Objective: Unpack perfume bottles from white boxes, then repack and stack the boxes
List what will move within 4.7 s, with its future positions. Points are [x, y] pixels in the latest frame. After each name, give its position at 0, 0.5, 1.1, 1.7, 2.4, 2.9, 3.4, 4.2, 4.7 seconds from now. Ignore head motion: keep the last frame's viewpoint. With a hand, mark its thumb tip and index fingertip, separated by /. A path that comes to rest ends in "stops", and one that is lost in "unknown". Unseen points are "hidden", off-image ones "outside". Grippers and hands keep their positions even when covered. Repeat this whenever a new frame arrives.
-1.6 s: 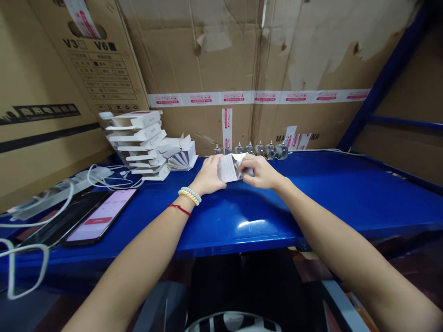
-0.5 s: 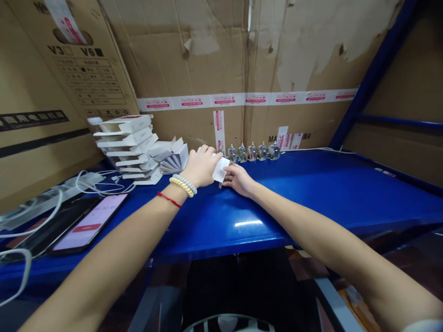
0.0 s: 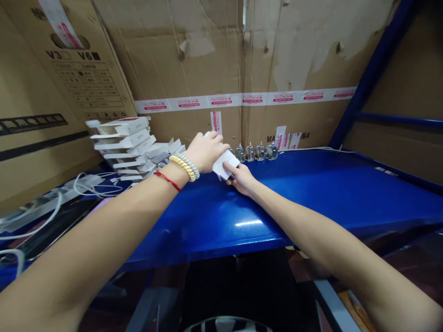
white perfume box with flower picture: [211, 146] [190, 160] [192, 164] [193, 165] [193, 165] [200, 161] [199, 160] [182, 160] [181, 161]
white folded cardboard insert: [227, 165] [232, 164] [241, 179] [238, 183] [233, 180] [228, 180] [225, 181] stops
round glass perfume bottle: hidden hidden hidden [238, 188] [229, 186] [222, 188] [220, 190] stops
left hand: [215, 163]/[227, 154] [191, 178]/[181, 153] [203, 177]/[183, 159] [233, 196]/[227, 175] [218, 176]/[218, 185] [206, 170]/[196, 157] [204, 172]/[185, 155] [195, 166]/[166, 152] [213, 177]/[210, 165]
right hand: [220, 162]/[224, 163] [231, 163]/[240, 166] [240, 175]/[248, 174] [234, 177]/[247, 177] [228, 177]/[229, 168] [226, 188]/[219, 171] [226, 192]/[210, 174] [226, 193]/[212, 162] [229, 196]/[221, 191]

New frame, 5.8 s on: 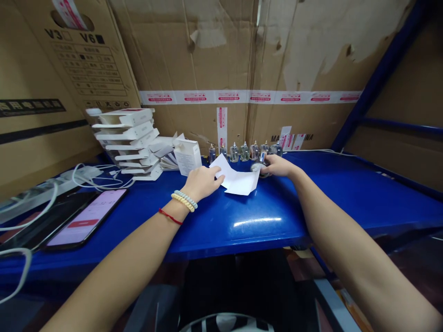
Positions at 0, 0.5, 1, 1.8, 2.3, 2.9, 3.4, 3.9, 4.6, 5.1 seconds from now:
white perfume box with flower picture: [188, 157] [188, 157] [189, 155] [209, 150] [204, 148] [235, 150] [236, 155] [233, 154] [247, 141] [235, 143]
left hand: [222, 176]/[218, 171] [213, 164]/[211, 159] [201, 164]/[178, 149] [206, 162]/[199, 151] [219, 157]/[181, 134] [221, 164]/[218, 148] [226, 171]/[231, 168] [223, 170]/[229, 163] [225, 159]/[218, 151] [227, 172]/[211, 146]
right hand: [261, 172]/[257, 166] [258, 171]/[257, 163] [258, 166]/[259, 157] [255, 151]/[255, 142] [228, 180]/[229, 155] [247, 149]/[242, 151] [237, 158]/[241, 151] [236, 158]/[246, 145] [242, 147]/[242, 144] [235, 151]/[245, 140]

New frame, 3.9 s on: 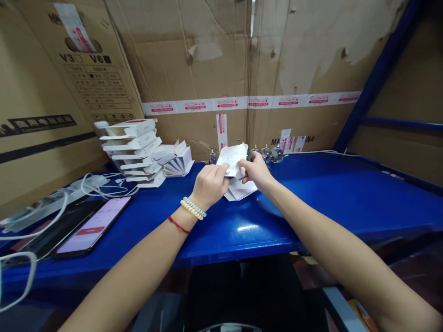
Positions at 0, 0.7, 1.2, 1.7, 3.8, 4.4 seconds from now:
white perfume box with flower picture: [233, 160] [245, 147] [234, 149] [116, 86] [124, 120] [124, 120]
round glass perfume bottle: hidden hidden hidden hidden [236, 172] [224, 182]
silver perfume bottle cap: hidden hidden hidden hidden [244, 155] [249, 164]
left hand: [223, 175]/[229, 168] [225, 165]/[218, 157] [227, 177]/[211, 153] [133, 110]/[98, 97] [241, 186]/[226, 161] [230, 194]/[225, 177]
right hand: [236, 163]/[246, 149] [240, 152]/[241, 149] [234, 156]/[244, 145] [237, 159]/[244, 138] [233, 169]/[237, 167] [238, 159]/[248, 163]

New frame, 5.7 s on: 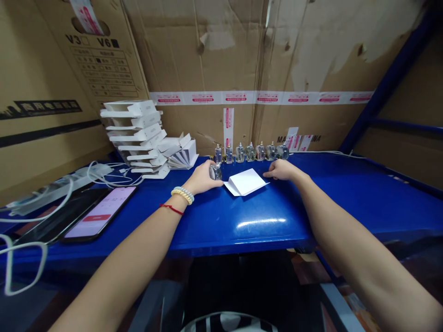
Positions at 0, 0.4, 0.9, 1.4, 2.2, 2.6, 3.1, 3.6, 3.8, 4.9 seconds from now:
white folded cardboard insert: [246, 183] [246, 183] [246, 183] [246, 183] [246, 183] [246, 183] [251, 182] [239, 178] [238, 177] [177, 134]
round glass perfume bottle: [215, 172] [211, 169] [206, 168] [238, 165] [286, 158] stops
left hand: [222, 183]/[216, 167] [220, 178]/[210, 164] [218, 176]/[203, 165] [233, 168]/[228, 162] [279, 161]/[273, 155] [272, 154]/[266, 147] [252, 198]/[240, 171] [235, 191]/[230, 175] [234, 191]/[230, 175] [220, 167]/[214, 177]
right hand: [263, 176]/[272, 179] [272, 168]/[270, 170] [270, 176]/[267, 169] [278, 174]/[274, 169] [289, 166]/[291, 161] [289, 166]/[294, 160] [279, 154]/[278, 152] [265, 160]/[262, 160] [263, 161]/[261, 162] [255, 167]/[258, 174]

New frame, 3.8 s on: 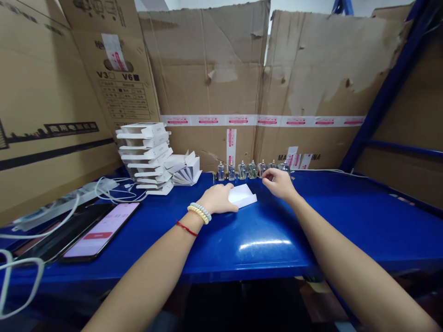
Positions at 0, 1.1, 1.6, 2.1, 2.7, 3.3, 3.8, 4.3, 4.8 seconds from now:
white perfume box with flower picture: [143, 130] [143, 130] [143, 130] [143, 130] [148, 128] [167, 110] [255, 171] [245, 170] [243, 169]
white folded cardboard insert: [242, 196] [184, 153] stops
left hand: [238, 209]/[233, 193] [224, 185]/[217, 194] [208, 181]/[207, 188] [204, 188]/[207, 184] [160, 115]/[128, 116] [183, 123]/[152, 108] [250, 206]/[247, 173] [239, 200]/[238, 170] [240, 190]/[237, 170]
right hand: [266, 180]/[263, 180] [258, 185]/[262, 192] [270, 180]/[271, 191] [276, 182]/[276, 183] [270, 187]/[264, 186] [262, 183]/[258, 182] [255, 169]/[254, 165] [252, 181]/[251, 158] [249, 185]/[246, 165]

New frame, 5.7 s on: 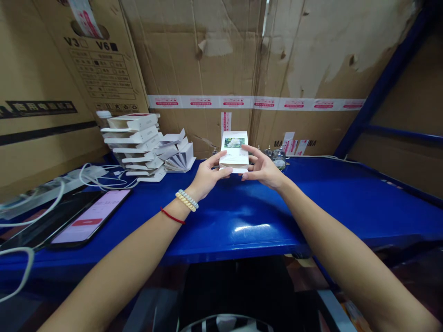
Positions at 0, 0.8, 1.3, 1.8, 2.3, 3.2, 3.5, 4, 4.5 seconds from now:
white perfume box with flower picture: [234, 150] [235, 151] [235, 159] [235, 158] [229, 147] [225, 148] [225, 148] [223, 149] [236, 157]
left hand: [233, 170]/[227, 151] [233, 168]/[223, 149] [229, 164]/[226, 158] [231, 170]/[227, 165] [226, 161]/[214, 151] [226, 158]/[225, 162] [223, 155]/[225, 162] [225, 157]/[226, 162] [232, 178]/[232, 169]
right hand: [243, 178]/[241, 146] [241, 171]/[239, 148] [238, 169]/[238, 155] [240, 163]/[243, 155] [244, 168]/[245, 147] [242, 160]/[250, 155] [240, 162]/[249, 157] [242, 160]/[245, 156] [240, 178]/[236, 160]

